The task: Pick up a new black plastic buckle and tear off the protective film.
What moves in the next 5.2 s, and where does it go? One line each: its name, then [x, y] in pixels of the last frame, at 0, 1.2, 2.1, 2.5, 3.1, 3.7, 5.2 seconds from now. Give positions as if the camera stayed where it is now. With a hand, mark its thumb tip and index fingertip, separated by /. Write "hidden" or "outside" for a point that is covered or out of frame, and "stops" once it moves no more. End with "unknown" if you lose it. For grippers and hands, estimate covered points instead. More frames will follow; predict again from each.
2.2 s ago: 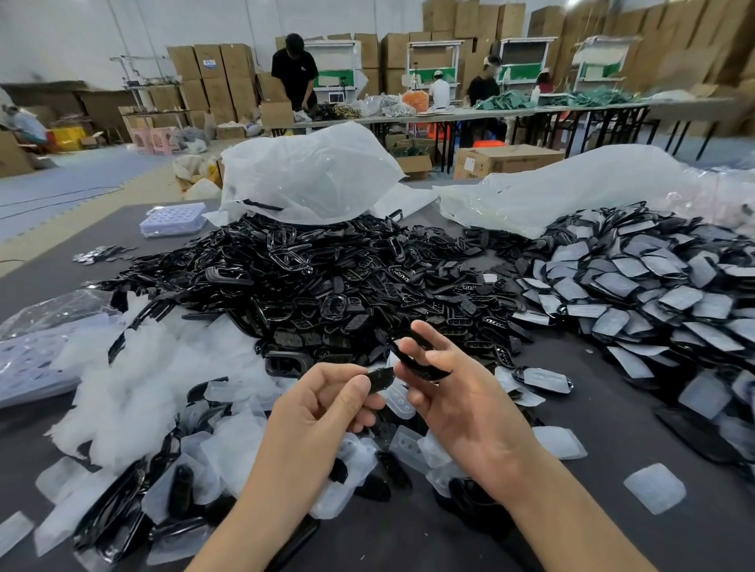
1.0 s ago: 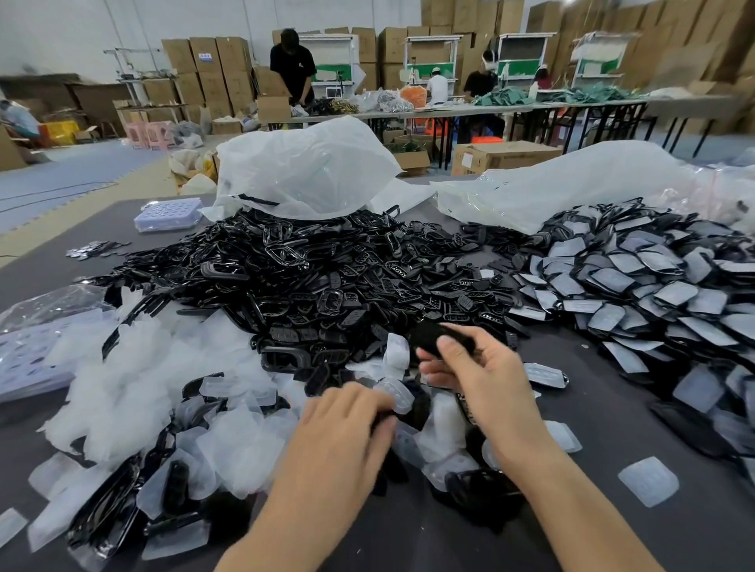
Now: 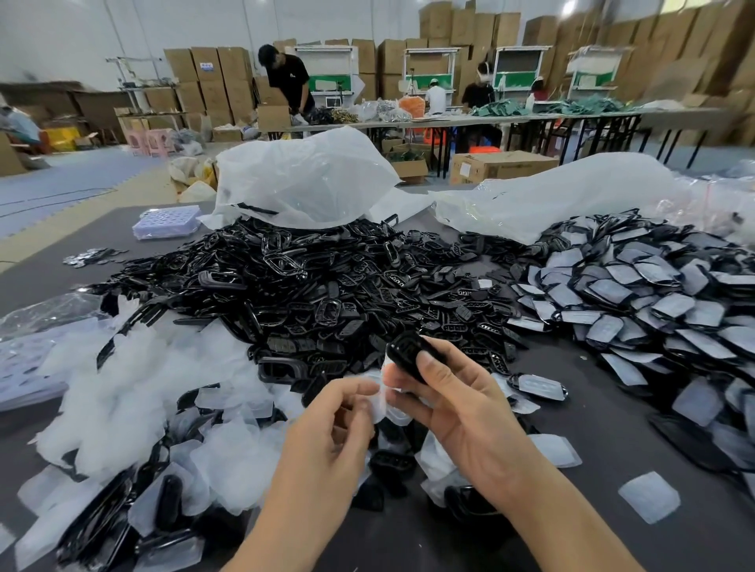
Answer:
black plastic buckle frame: [416, 357] [390, 386] [393, 399] [395, 400] [397, 398] [382, 390] [419, 400]
translucent film cover: [363, 407] [370, 395] [383, 398] [390, 400] [393, 397] [379, 390] [421, 403]
left hand: [369, 401]/[387, 394] [356, 391]/[358, 392] [357, 400]/[382, 386] [360, 398]/[386, 386] [358, 403]/[389, 393] [356, 393]/[372, 394] [379, 428]/[403, 401]
right hand: [420, 354]/[395, 344] [380, 384]/[371, 372] [363, 405]/[368, 379] [370, 401]/[372, 382] [372, 398]/[375, 389] [397, 378]/[376, 374] [405, 378]/[431, 392]

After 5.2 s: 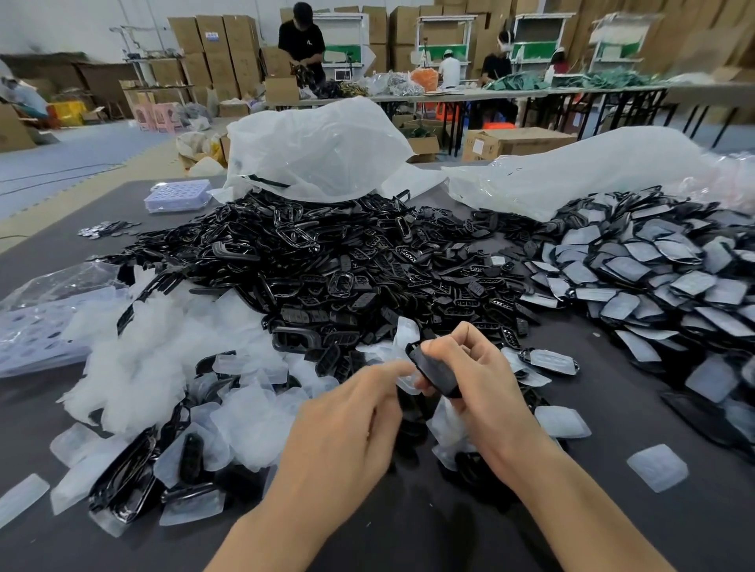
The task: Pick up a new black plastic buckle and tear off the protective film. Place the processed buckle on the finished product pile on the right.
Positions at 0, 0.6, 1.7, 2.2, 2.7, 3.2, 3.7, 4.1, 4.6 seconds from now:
black plastic buckle frame: [433, 369] [420, 386] hidden hidden hidden hidden hidden hidden hidden
translucent film cover: [435, 372] [416, 385] hidden hidden hidden hidden hidden hidden hidden
black plastic buckle frame: hidden hidden [487, 472] [487, 472] [473, 465] [514, 364] [443, 361] [426, 343] [422, 339]
small black button insert: hidden hidden hidden hidden hidden [359, 349] [374, 346] [373, 345] [379, 351]
left hand: [394, 394]/[418, 368] [394, 391]/[407, 382] [419, 419]/[431, 396] [391, 403]/[374, 395] [380, 393]/[379, 393] [340, 355]/[368, 334] [361, 356]/[370, 347] [361, 352]/[368, 351] [364, 358]/[376, 353]
right hand: [419, 347]/[446, 361] [407, 388]/[400, 368] [676, 271]/[709, 248] [433, 352]/[424, 342] [441, 459]/[468, 462] [478, 351]/[479, 345] [426, 345]/[421, 317] [412, 332]/[402, 338] [419, 328]/[409, 323]

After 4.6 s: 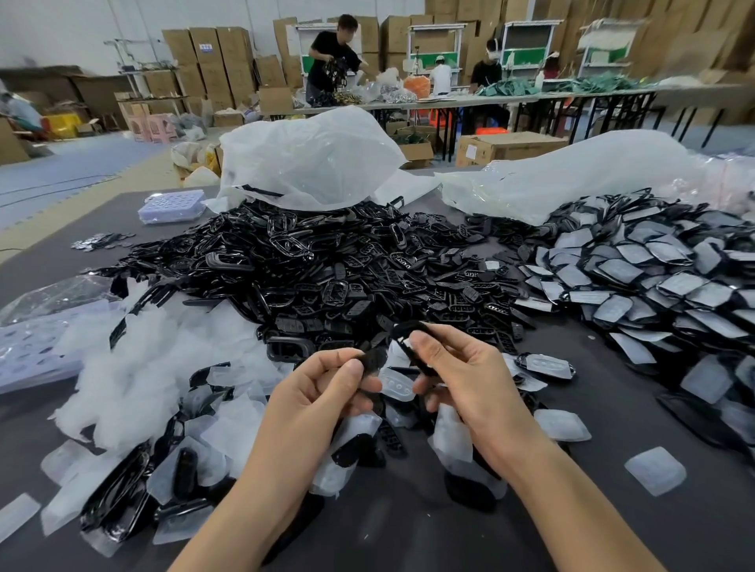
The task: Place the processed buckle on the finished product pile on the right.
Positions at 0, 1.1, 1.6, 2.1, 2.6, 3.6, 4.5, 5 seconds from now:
black plastic buckle frame: [416, 347] [399, 358] [382, 372] [448, 331] [387, 361] [388, 368] [390, 376] [400, 376]
small black button insert: [373, 360] [389, 372] [373, 376] [441, 328] [382, 358] hidden hidden hidden
translucent film cover: hidden hidden hidden hidden [350, 395] [372, 382] [381, 376] [396, 375]
left hand: [358, 367]/[370, 361] [371, 374]/[376, 369] [367, 376]/[367, 354] [364, 416]/[360, 414] [339, 370]/[361, 365] [362, 372]/[364, 375] [363, 372]/[376, 380] [362, 377]/[391, 359]
right hand: [412, 336]/[402, 330] [406, 341]/[373, 345] [380, 368]/[358, 354] [444, 333]/[440, 318] [391, 359]/[374, 345] [380, 368]/[381, 358] [382, 374]/[368, 361] [378, 375]/[373, 364]

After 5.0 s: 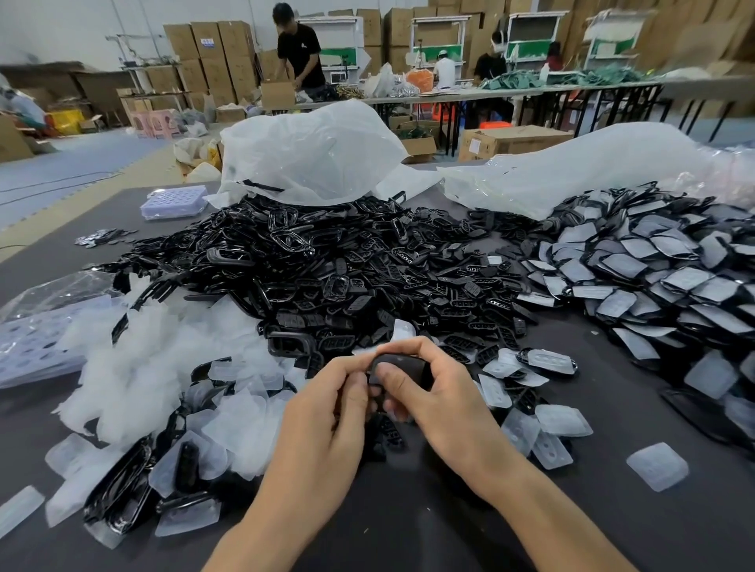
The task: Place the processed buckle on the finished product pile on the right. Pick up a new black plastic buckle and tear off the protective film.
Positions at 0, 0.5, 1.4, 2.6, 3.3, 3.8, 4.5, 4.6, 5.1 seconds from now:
black plastic buckle frame: [400, 372] [392, 372] [399, 377] [397, 376] [514, 340] [593, 315] stops
translucent film cover: [396, 370] [387, 370] [395, 377] [389, 379] [512, 339] [594, 313] stops
left hand: [362, 372]/[391, 354] [360, 371]/[376, 363] [371, 375]/[391, 365] [371, 373]/[382, 373] [381, 388]/[403, 373] [377, 411]/[363, 378] [270, 326]/[285, 341] [254, 322]/[273, 340] [214, 318]/[257, 308]
right hand: [379, 370]/[373, 359] [387, 364]/[374, 353] [379, 364]/[373, 360] [379, 366]/[366, 356] [679, 265]/[719, 251] [407, 350]/[405, 325] [411, 349]/[406, 356] [410, 339]/[405, 348] [346, 337]/[334, 330]

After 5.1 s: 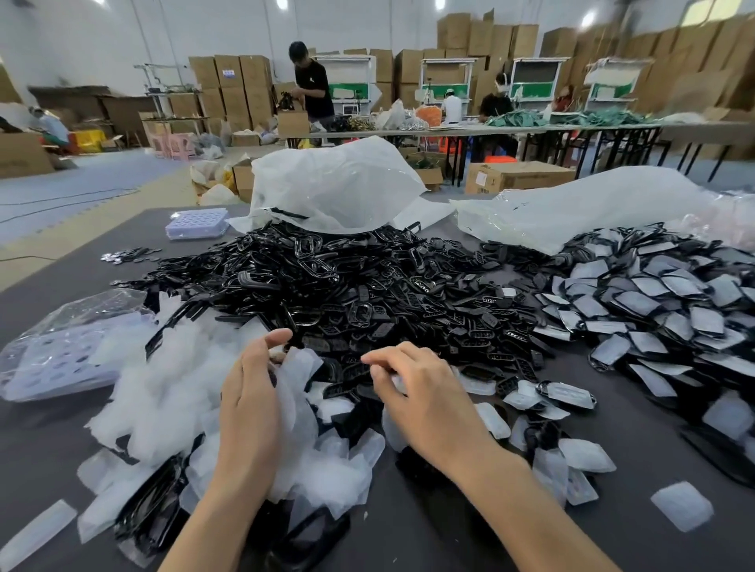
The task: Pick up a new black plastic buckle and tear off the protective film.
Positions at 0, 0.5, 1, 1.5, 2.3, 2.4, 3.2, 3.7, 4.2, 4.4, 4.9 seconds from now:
black plastic buckle frame: hidden hidden [377, 373] [435, 372] [422, 346] [418, 351] [382, 380] [382, 382] [392, 378] [387, 381] [387, 388]
small black button insert: [271, 375] hidden hidden hidden [342, 370] [344, 371] hidden hidden [353, 371] [375, 382] [380, 389]
left hand: [254, 340]/[293, 332] [227, 348]/[273, 348] [288, 352]/[313, 370] [342, 377]/[352, 367] [350, 377]/[351, 366] [351, 377]/[353, 367] [345, 373]/[352, 377] [353, 377]/[358, 378] [360, 376]/[362, 365] [363, 374]/[363, 373] [375, 386]/[382, 378]
right hand: [375, 363]/[362, 356] [327, 381]/[336, 364] [358, 371]/[374, 377] [415, 367]/[412, 364] [427, 363]/[430, 338] [422, 368]/[424, 342] [407, 378]/[398, 363] [406, 374]/[396, 360] [415, 372]/[411, 357] [404, 376]/[398, 364] [390, 386]/[386, 369]

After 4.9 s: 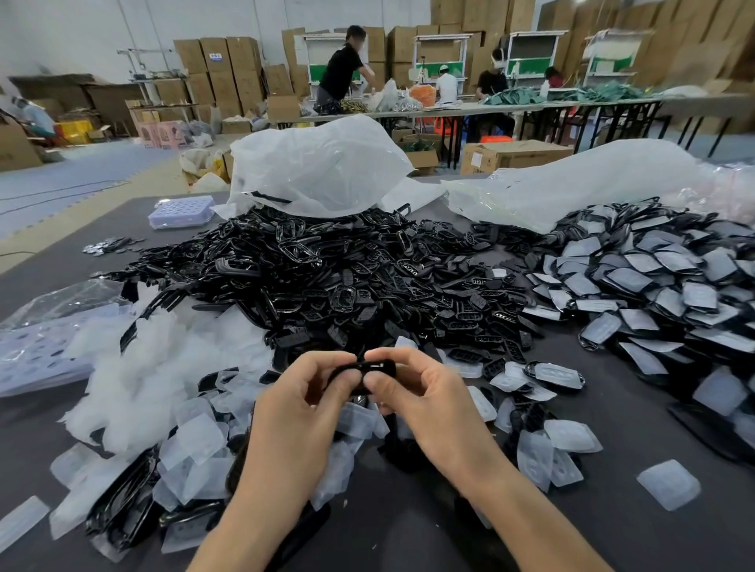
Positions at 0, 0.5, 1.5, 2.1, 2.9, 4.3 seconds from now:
black plastic buckle frame: [365, 374] [410, 347] [383, 373] [386, 370] [392, 376] [382, 368]
small black button insert: [357, 375] [402, 344] hidden hidden hidden hidden
translucent film cover: [356, 421] [356, 418] [365, 376] [381, 370] [387, 376] [377, 369]
left hand: [352, 373]/[358, 364] [352, 411]/[349, 412] [353, 369]/[355, 365] [347, 372]/[365, 360] [349, 390]/[385, 362] [356, 376]/[373, 365]
right hand: [368, 372]/[363, 354] [413, 343]/[413, 336] [368, 371]/[368, 362] [375, 368]/[372, 351] [368, 373]/[371, 355] [388, 360]/[372, 354]

